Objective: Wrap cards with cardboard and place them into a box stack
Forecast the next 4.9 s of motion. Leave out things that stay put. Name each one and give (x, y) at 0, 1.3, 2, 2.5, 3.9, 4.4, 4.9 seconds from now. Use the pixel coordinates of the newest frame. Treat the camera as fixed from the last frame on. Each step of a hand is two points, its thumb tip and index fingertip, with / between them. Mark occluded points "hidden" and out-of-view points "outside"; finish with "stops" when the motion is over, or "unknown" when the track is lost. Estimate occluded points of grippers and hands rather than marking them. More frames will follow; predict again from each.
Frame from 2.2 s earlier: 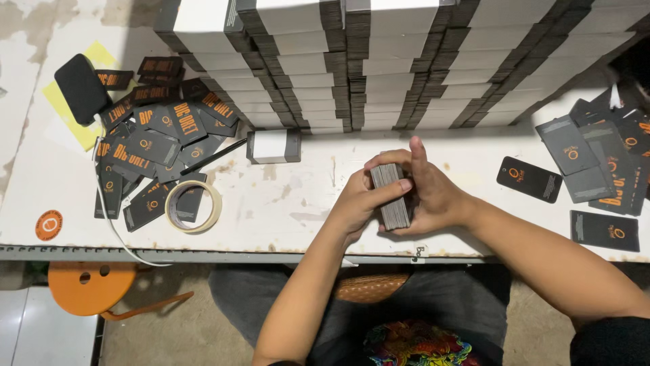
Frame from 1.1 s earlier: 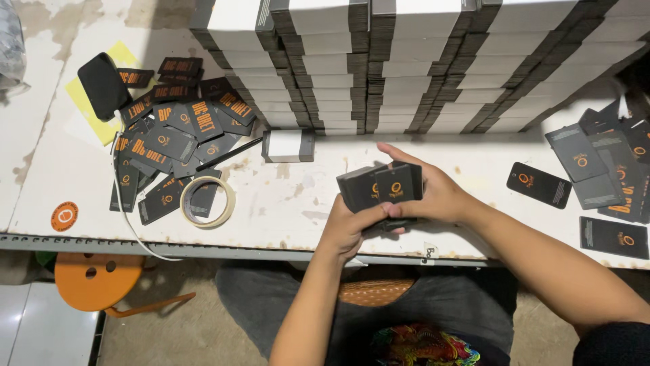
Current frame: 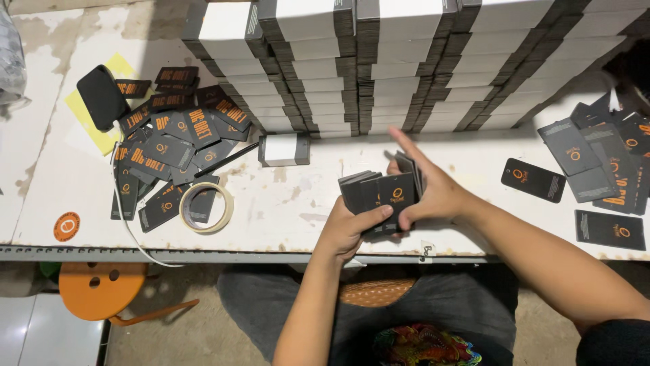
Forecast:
left hand: (392, 210)/(390, 193) (385, 204)/(379, 187) (365, 196)/(371, 180) (386, 205)/(379, 187) (370, 197)/(372, 182) (386, 199)/(383, 194) (380, 199)/(382, 190)
right hand: (398, 240)/(394, 132) (384, 224)/(381, 142) (391, 200)/(391, 137) (386, 216)/(389, 135) (396, 191)/(397, 128) (386, 232)/(394, 129) (405, 213)/(425, 108)

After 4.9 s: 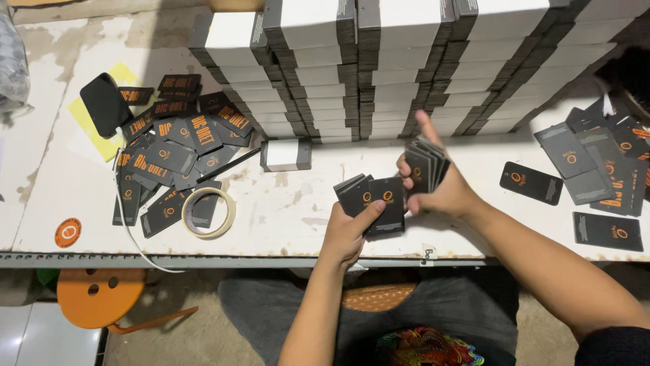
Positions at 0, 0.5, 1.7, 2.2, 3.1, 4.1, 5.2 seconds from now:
stack of black cards: (389, 193) (379, 197) (376, 198) (389, 190) (410, 193) (429, 186) (416, 214)
left hand: (381, 202)/(382, 194) (372, 195)/(373, 194) (374, 203)/(386, 192) (373, 198)/(382, 192) (475, 239)/(463, 212) (417, 200)/(386, 164) (409, 195)/(401, 181)
right hand: (405, 215)/(423, 114) (411, 174)/(423, 112) (407, 181)/(414, 120) (388, 216)/(394, 139) (381, 206)/(388, 174) (417, 193)/(415, 138) (424, 217)/(430, 183)

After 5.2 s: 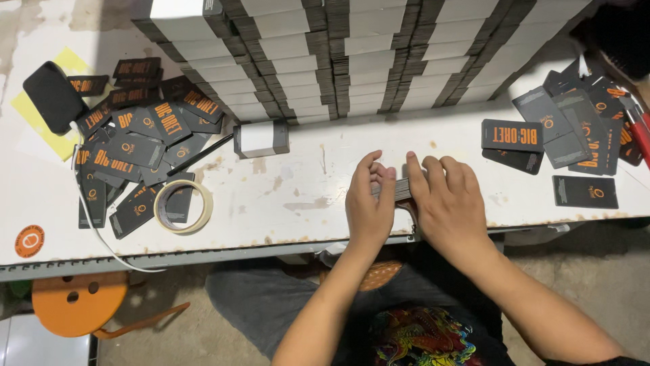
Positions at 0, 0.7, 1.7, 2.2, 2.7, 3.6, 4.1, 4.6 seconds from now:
left hand: (390, 170)/(381, 157) (391, 178)/(397, 178) (344, 173)/(360, 150) (392, 185)/(383, 144) (403, 202)/(391, 185) (403, 205)/(394, 190) stops
right hand: (407, 192)/(410, 156) (397, 204)/(402, 151) (417, 163)/(399, 141) (419, 162)/(399, 142) (470, 148)/(415, 118) (410, 174)/(414, 180) outside outside

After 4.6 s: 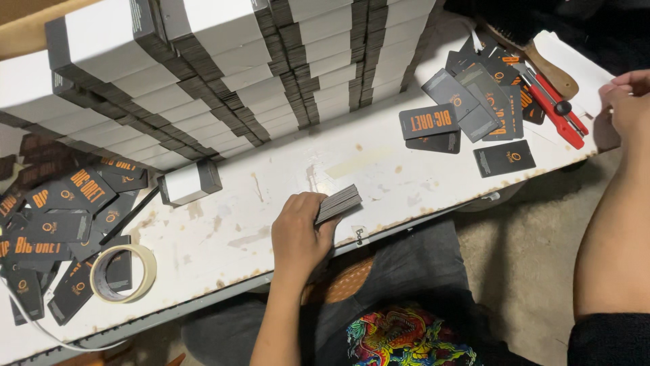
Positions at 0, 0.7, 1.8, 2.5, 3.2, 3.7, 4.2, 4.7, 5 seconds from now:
stack of black cards: (335, 205) (319, 219) (333, 206) (331, 206) (332, 204) (326, 200) (336, 226) (364, 273) (357, 276)
white cardboard strip: hidden (349, 208) (344, 224) (333, 212) (335, 213) (333, 211) (342, 239) (355, 273) (344, 280)
left hand: (333, 219)/(325, 203) (328, 221)/(320, 205) (316, 227)/(315, 194) (328, 232)/(318, 201) (327, 214)/(319, 201) (328, 212)/(316, 206) (339, 245)/(329, 229) (362, 298)/(349, 274) (342, 290)/(336, 263)
right hand: (607, 88)/(614, 83) (384, 232)/(390, 217) (346, 213)/(361, 206) (344, 206)/(364, 187) (340, 228)/(359, 188) (366, 211)/(375, 191) (358, 217)/(367, 218) (357, 253)/(363, 223) (363, 246)/(355, 248)

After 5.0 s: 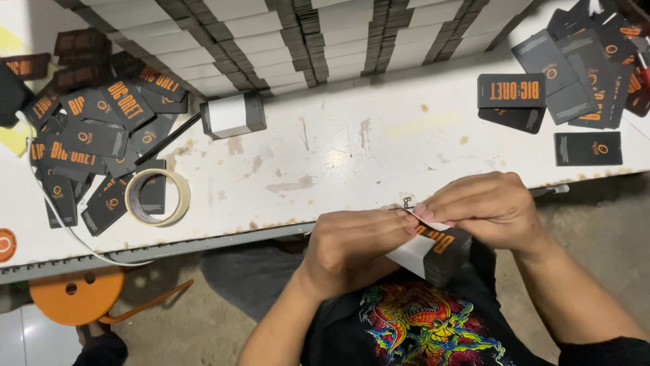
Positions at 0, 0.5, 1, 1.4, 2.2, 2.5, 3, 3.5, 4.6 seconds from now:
stack of black cards: (432, 249) (410, 222) (392, 196) (383, 199) (384, 200) (382, 199) (375, 196) (386, 192) (383, 191)
white cardboard strip: (414, 250) (412, 224) (391, 196) (382, 196) (384, 200) (383, 201) (375, 194) (386, 191) (385, 189)
left hand: (413, 260)/(414, 232) (397, 231)/(411, 210) (391, 205)/(386, 187) (390, 202)/(381, 167) (387, 199)/(380, 189) (388, 210)/(382, 193) (382, 207)/(385, 201) stops
right hand: (439, 217)/(428, 218) (409, 241)/(407, 209) (384, 207)/(384, 183) (385, 206)/(383, 185) (387, 191)/(382, 188) (384, 189)/(380, 185) (385, 188)/(381, 186) (499, 100)/(494, 99) (467, 110)/(461, 111)

